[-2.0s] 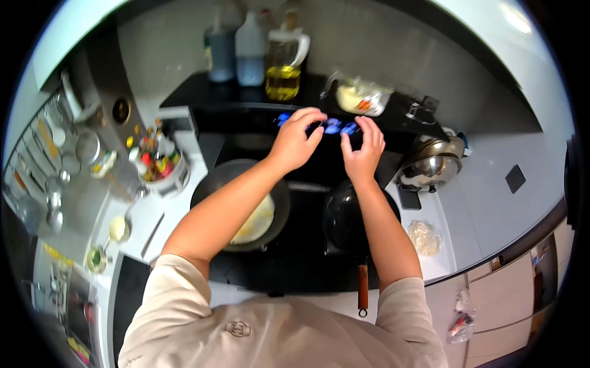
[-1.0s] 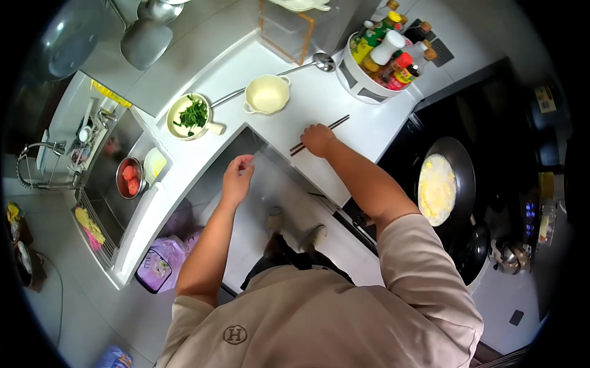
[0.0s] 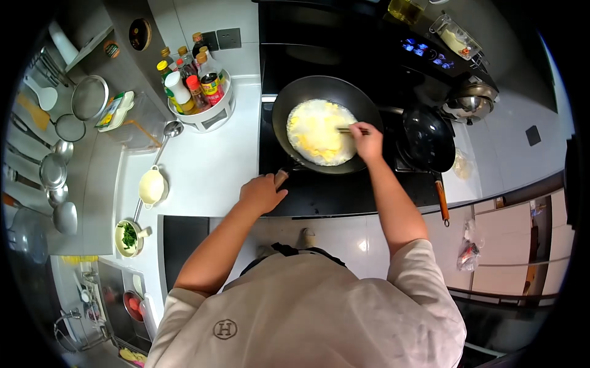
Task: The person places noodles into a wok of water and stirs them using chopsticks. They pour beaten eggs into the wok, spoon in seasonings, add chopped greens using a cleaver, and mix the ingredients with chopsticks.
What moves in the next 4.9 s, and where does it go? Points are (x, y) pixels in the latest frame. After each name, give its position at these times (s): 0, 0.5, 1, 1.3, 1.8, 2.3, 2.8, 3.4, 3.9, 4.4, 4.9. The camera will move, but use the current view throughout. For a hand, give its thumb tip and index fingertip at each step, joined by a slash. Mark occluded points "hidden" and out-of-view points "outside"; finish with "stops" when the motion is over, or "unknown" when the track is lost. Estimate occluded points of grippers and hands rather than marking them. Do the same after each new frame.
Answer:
pair of brown chopsticks: (353, 130) (365, 117) (379, 114) (380, 115) (368, 117) (375, 114) (395, 122) (374, 116) (365, 121) (373, 121) (376, 116)
right hand: (351, 127)/(353, 127) (347, 110)/(346, 115) (363, 103)/(362, 111) (358, 107)/(357, 112) (344, 107)/(343, 115) (357, 108)/(356, 111) (382, 110)/(380, 118) (359, 105)/(358, 113) (346, 113)/(344, 118) (358, 108)/(357, 116) (358, 105)/(358, 112)

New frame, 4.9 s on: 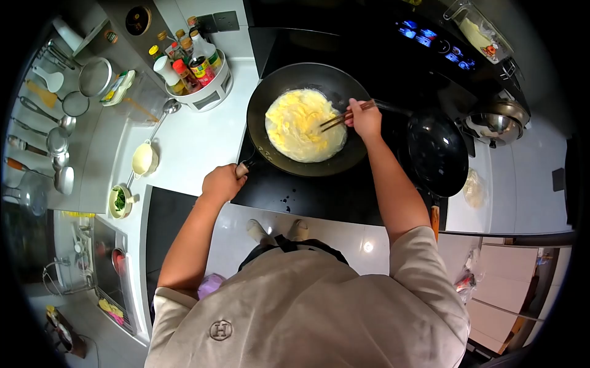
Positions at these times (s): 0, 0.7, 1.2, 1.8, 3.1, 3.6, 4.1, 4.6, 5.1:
pair of brown chopsticks: (346, 116) (339, 109) (332, 120) (391, 151) outside outside outside outside outside
left hand: (245, 178)/(235, 177) (246, 178)/(235, 177) (245, 179)/(235, 178) (244, 177)/(232, 174) outside outside outside outside outside
right hand: (348, 100)/(348, 108) (340, 99)/(340, 104) (335, 105)/(334, 112) (384, 146)/(385, 145) outside outside outside outside outside

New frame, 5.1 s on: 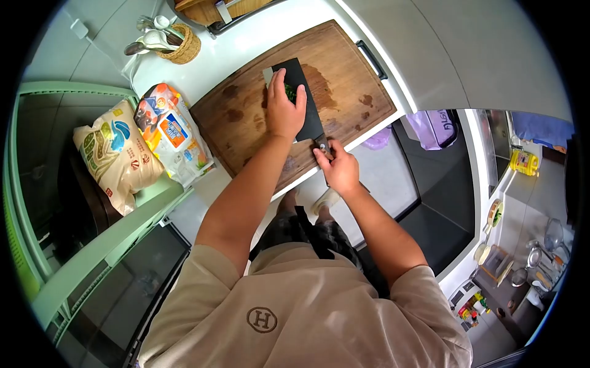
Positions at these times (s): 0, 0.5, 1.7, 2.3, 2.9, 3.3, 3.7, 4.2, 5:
pair of brown chopsticks: (352, 177) (393, 193) (406, 366) (395, 366) hidden hidden hidden hidden (435, 344)
black-bladed cleaver: (300, 106) (393, 141) (431, 367) outside outside outside outside outside (467, 346)
pile of chopped greens: (289, 93) (367, 104) (428, 350) (406, 354) hidden hidden hidden hidden (413, 337)
left hand: (302, 87)/(283, 71) (396, 110)/(385, 81) (437, 356)/(441, 355) (407, 351)/(414, 350) (409, 359)/(415, 359) (408, 360)/(413, 357) (406, 359)/(416, 358) (409, 360)/(414, 360) (471, 309)/(477, 304)
right hand: (315, 152)/(328, 147) (380, 177)/(380, 179) (414, 362)/(408, 361) (401, 363)/(394, 364) (402, 364)/(396, 366) (399, 366)/(393, 367) (399, 367)/(393, 367) (403, 367)/(397, 367) (450, 336)/(444, 337)

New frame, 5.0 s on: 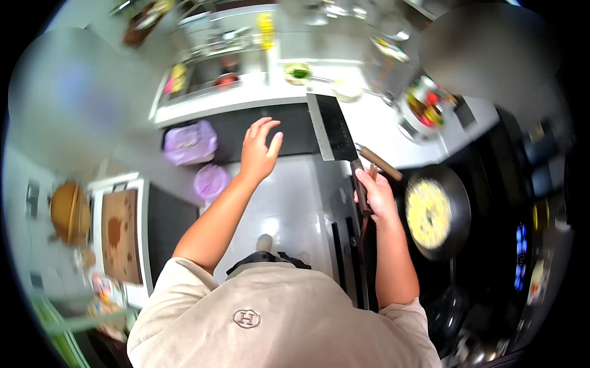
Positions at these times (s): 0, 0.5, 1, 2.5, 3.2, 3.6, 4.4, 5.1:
pair of brown chopsticks: (369, 201) (164, 226) hidden (447, 238) (449, 233) (449, 232) (460, 240) (453, 224)
black-bladed cleaver: (334, 133) (122, 220) (113, 236) hidden hidden hidden hidden hidden
left hand: (280, 136)/(277, 124) (112, 249)/(108, 246) (108, 275)/(104, 274) (401, 177)/(408, 160) (387, 180)/(399, 163) (388, 176)/(395, 163) (388, 177)/(383, 172) (389, 176)/(385, 171)
right hand: (358, 169)/(359, 180) (136, 220)/(144, 220) (123, 234)/(129, 227) (458, 242)/(453, 242) (457, 231)/(451, 233) (458, 231)/(452, 231) (469, 239)/(463, 240) (461, 227)/(454, 226)

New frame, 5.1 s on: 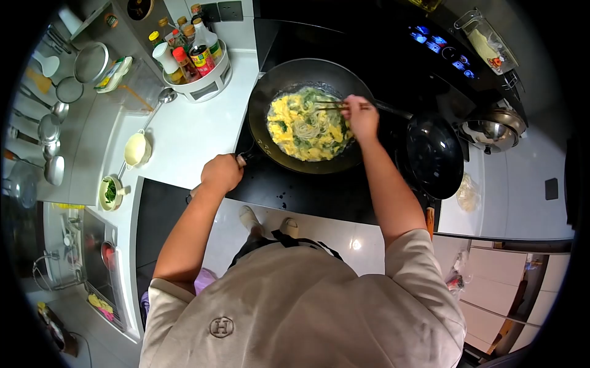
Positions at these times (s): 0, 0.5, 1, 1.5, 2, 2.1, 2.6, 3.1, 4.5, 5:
pair of brown chopsticks: (339, 105) (338, 115) (337, 133) (355, 120) (343, 112) (331, 117) (346, 114) (334, 119) (324, 133) (361, 114)
right hand: (349, 97)/(343, 104) (347, 101)/(343, 109) (345, 114)/(341, 121) (359, 107)/(355, 114) (350, 100)/(346, 107) (338, 106)/(333, 111) (350, 103)/(347, 108) (342, 104)/(338, 110) (329, 128)/(327, 131) (378, 99)/(369, 107)

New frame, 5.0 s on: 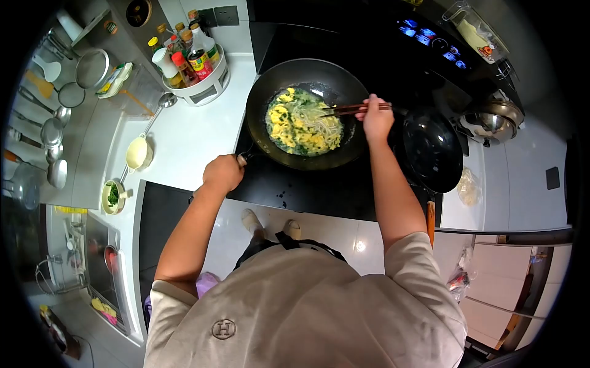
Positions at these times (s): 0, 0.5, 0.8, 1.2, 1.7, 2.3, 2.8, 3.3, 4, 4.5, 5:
pair of brown chopsticks: (356, 109) (318, 119) (330, 116) (340, 114) (358, 111) (339, 121) (327, 115) (361, 103) (308, 135) (340, 124) (344, 127)
right hand: (372, 94)/(364, 103) (333, 104)/(326, 111) (336, 105)/(332, 111) (347, 100)/(343, 108) (375, 95)/(366, 102) (342, 113)/(337, 117) (331, 103)/(328, 107) (353, 95)/(353, 96) (311, 127)/(307, 126) (341, 114)/(339, 119) (358, 107)/(350, 118)

